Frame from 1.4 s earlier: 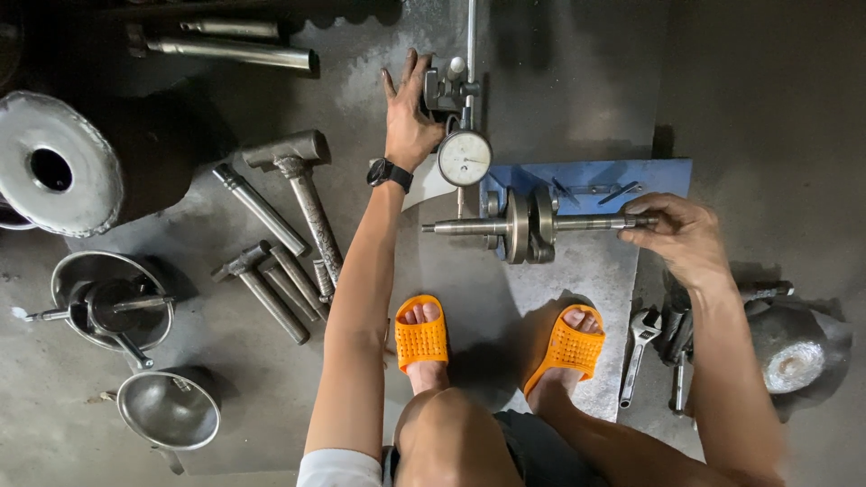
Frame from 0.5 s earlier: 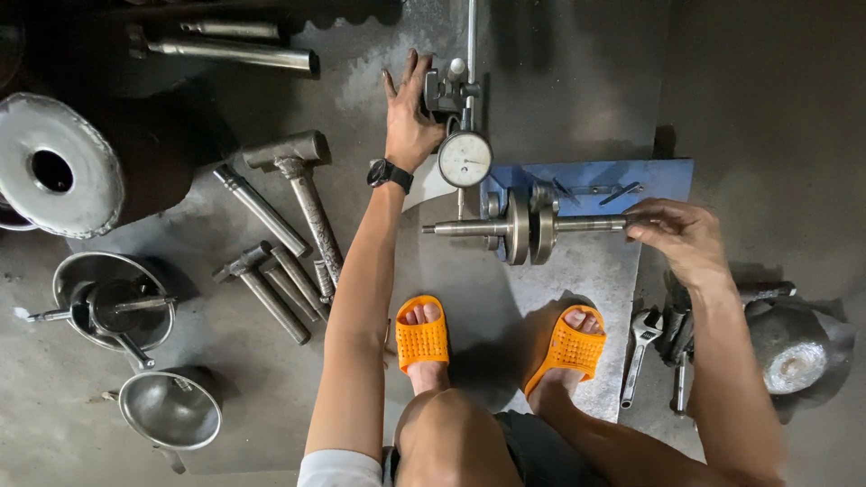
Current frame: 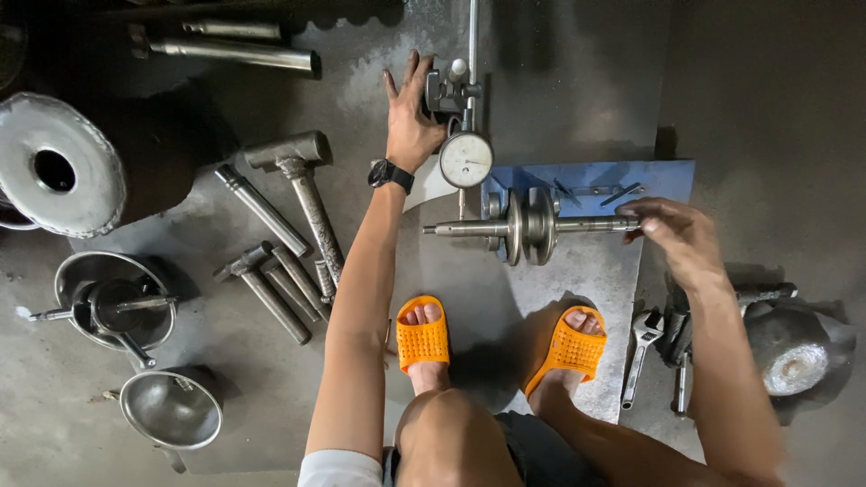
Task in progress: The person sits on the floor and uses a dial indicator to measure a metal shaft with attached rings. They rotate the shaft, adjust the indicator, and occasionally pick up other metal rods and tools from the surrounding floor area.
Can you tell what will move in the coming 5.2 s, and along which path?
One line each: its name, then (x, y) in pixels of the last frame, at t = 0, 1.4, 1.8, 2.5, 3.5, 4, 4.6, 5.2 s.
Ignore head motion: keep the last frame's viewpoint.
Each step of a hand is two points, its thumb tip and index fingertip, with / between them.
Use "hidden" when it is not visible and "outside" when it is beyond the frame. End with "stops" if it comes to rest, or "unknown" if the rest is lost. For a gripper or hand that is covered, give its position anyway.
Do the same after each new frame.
steel crankshaft with connecting rod: (529, 226) (529, 227) (529, 227) (527, 227) (528, 231) (525, 226) (688, 359) outside
left hand: (453, 115)/(431, 54) (454, 113)/(431, 54) (453, 115)/(433, 55) (452, 115)/(430, 56) (448, 118)/(426, 59) (475, 244)/(474, 238) (690, 390)/(700, 372) (593, 318)/(581, 312)
right hand: (636, 223)/(628, 207) (631, 230)/(633, 222) (633, 235)/(629, 211) (624, 238)/(629, 220) (625, 236)/(629, 223) (616, 228)/(624, 222) (612, 423)/(743, 295) outside

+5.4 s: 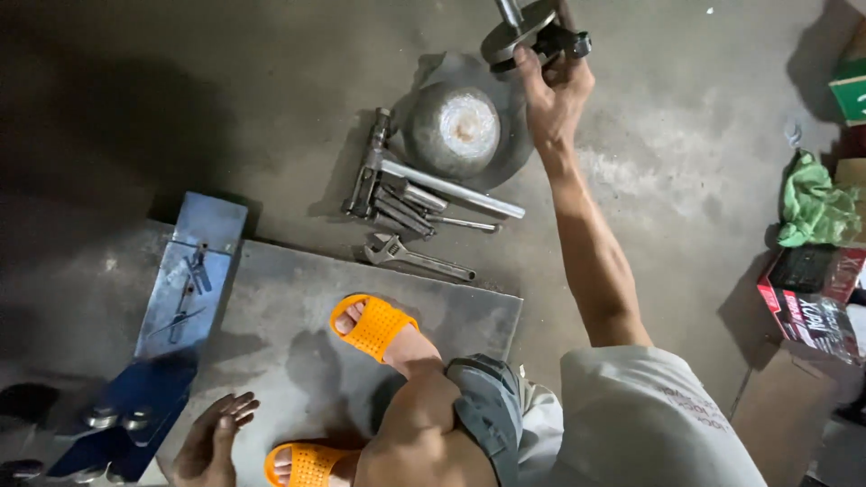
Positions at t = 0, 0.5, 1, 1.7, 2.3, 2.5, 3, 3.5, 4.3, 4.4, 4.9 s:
steel crankshaft with connecting rod: (525, 35) (378, 181) outside (94, 467) (96, 456) (146, 407) (156, 399) (162, 396) (160, 396) (161, 395) (105, 448)
left hand: (225, 417)/(231, 398) (238, 417)/(239, 389) outside outside outside/(121, 486) (184, 472)/(177, 457) (234, 449)/(237, 432) (229, 451)/(234, 432) (231, 449)/(235, 432) (231, 449)/(236, 430) (138, 479)/(132, 470)
right hand: (523, 51)/(562, 9) (360, 208)/(360, 146) (81, 476)/(50, 474) (98, 430)/(76, 438) (106, 419)/(54, 415) (134, 335)/(149, 334) (173, 332)/(155, 327) (164, 320)/(167, 322) (173, 325)/(163, 322) (181, 328)/(159, 318) (83, 393)/(5, 397)

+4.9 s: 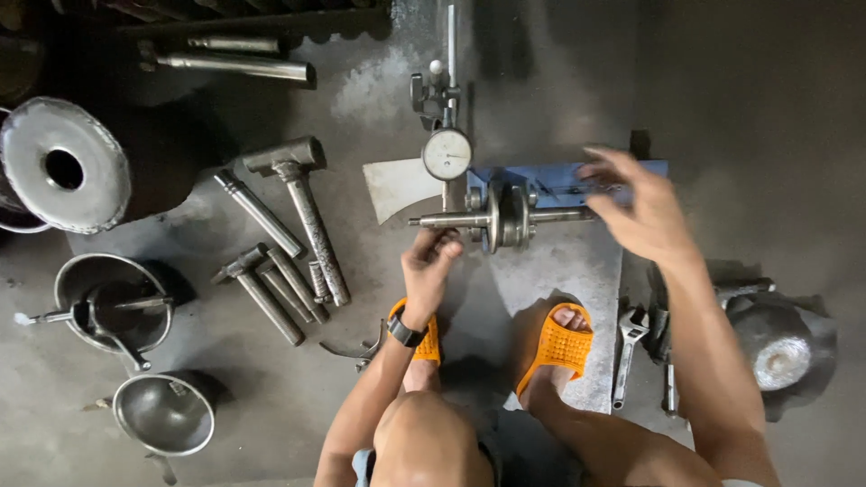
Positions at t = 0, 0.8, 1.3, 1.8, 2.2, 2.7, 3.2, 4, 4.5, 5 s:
steel crankshaft with connecting rod: (507, 216) (601, 360) (89, 384) (160, 381) (86, 288) (80, 256) (63, 266) (92, 256) (231, 318) (527, 268)
large metal hammer: (304, 203) (304, 203) (304, 203) (304, 203) (309, 204) (270, 249) outside (304, 192) (289, 187) (289, 187)
left hand: (460, 240)/(452, 224) (492, 363)/(540, 352) (41, 452)/(84, 441) (128, 425)/(140, 419) (38, 338)/(65, 335) (3, 301)/(60, 286) (19, 299)/(41, 313) (48, 293)/(67, 296) (237, 330)/(260, 349) (426, 286)/(426, 296)
right hand: (590, 201)/(591, 153) (661, 386)/(634, 288) outside (227, 262)/(224, 251) (298, 216)/(320, 177) (241, 255)/(253, 258) outside (281, 198)/(287, 179) (271, 341)/(273, 311) (592, 274)/(614, 270)

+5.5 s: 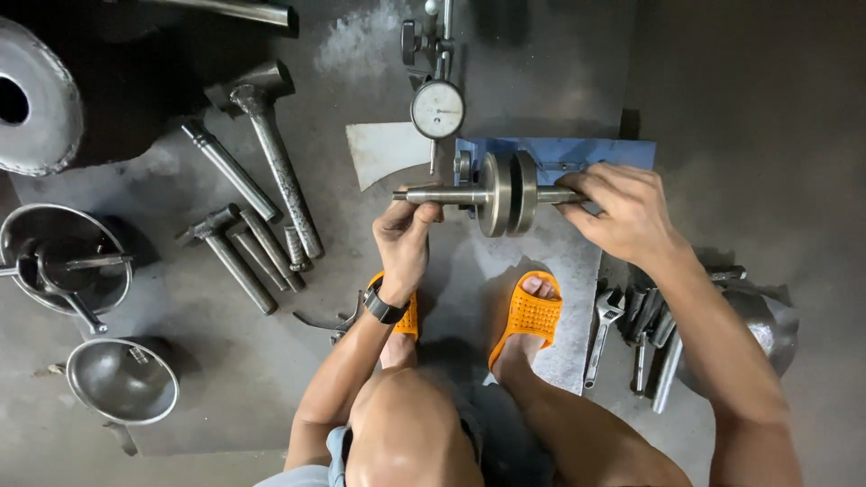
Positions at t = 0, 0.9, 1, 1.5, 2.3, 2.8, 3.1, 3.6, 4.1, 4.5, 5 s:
steel crankshaft with connecting rod: (507, 193) (497, 181) (498, 183) (495, 186) (495, 184) (493, 183) (495, 182) (497, 181) (475, 198) (498, 318) outside
left hand: (436, 200)/(439, 216) (441, 222)/(440, 214) (443, 247)/(445, 238) (445, 260)/(449, 256) (444, 259)/(449, 257) (444, 260)/(448, 256) (445, 259)/(449, 256) (444, 254)/(450, 250) (401, 266)/(398, 253) (298, 380)/(293, 383) outside
right hand: (564, 192)/(562, 185) (591, 175)/(585, 198) (593, 171)/(590, 198) (584, 184)/(584, 194) (584, 192)/(591, 182) (585, 190)/(588, 186) (574, 214)/(587, 157) (490, 62)/(489, 87) (499, 186)/(498, 177) (520, 286)/(508, 287) outside

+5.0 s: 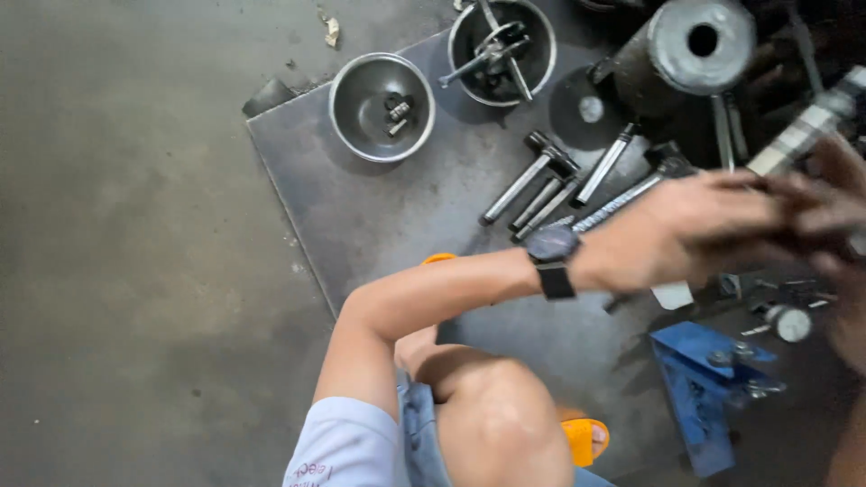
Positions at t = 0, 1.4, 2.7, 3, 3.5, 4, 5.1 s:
steel crankshaft with connecting rod: (798, 216) (373, 107) (376, 119) stops
steel crankshaft with connecting rod: (501, 49) (499, 49) outside (824, 467) (774, 403) (754, 392) (702, 395)
left hand: (774, 261)/(790, 244) (313, 121)/(313, 118) (696, 364)/(702, 358) (816, 446)/(817, 426) (761, 373)/(753, 369) (739, 361)/(729, 358) (640, 356)/(634, 358)
right hand: (813, 260)/(805, 231) (461, 55)/(468, 43) outside outside outside outside/(855, 409) (746, 449)/(764, 438)

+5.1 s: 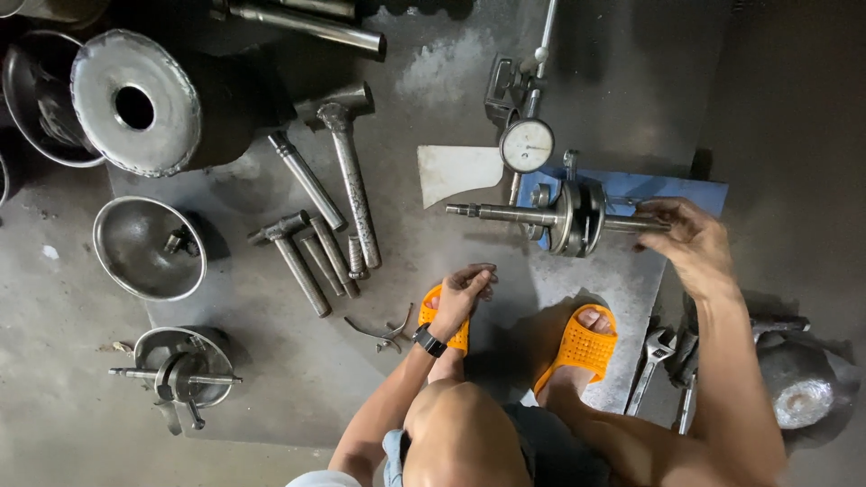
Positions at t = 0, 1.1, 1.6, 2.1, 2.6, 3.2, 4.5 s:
dial indicator on stand: (526, 145) (526, 145) (526, 145) (526, 145) (524, 149) (499, 146) (497, 149)
left hand: (488, 274)/(495, 269) (485, 277)/(493, 270) (486, 277)/(493, 271) (459, 201)/(460, 189) (508, 109)/(493, 48) (490, 103)/(479, 46) (482, 105)/(476, 47)
right hand: (638, 241)/(645, 210) (672, 209)/(663, 229) (634, 245)/(645, 203) (638, 241)/(646, 217) (643, 241)/(647, 224) (653, 220)/(639, 236) (657, 218)/(640, 217)

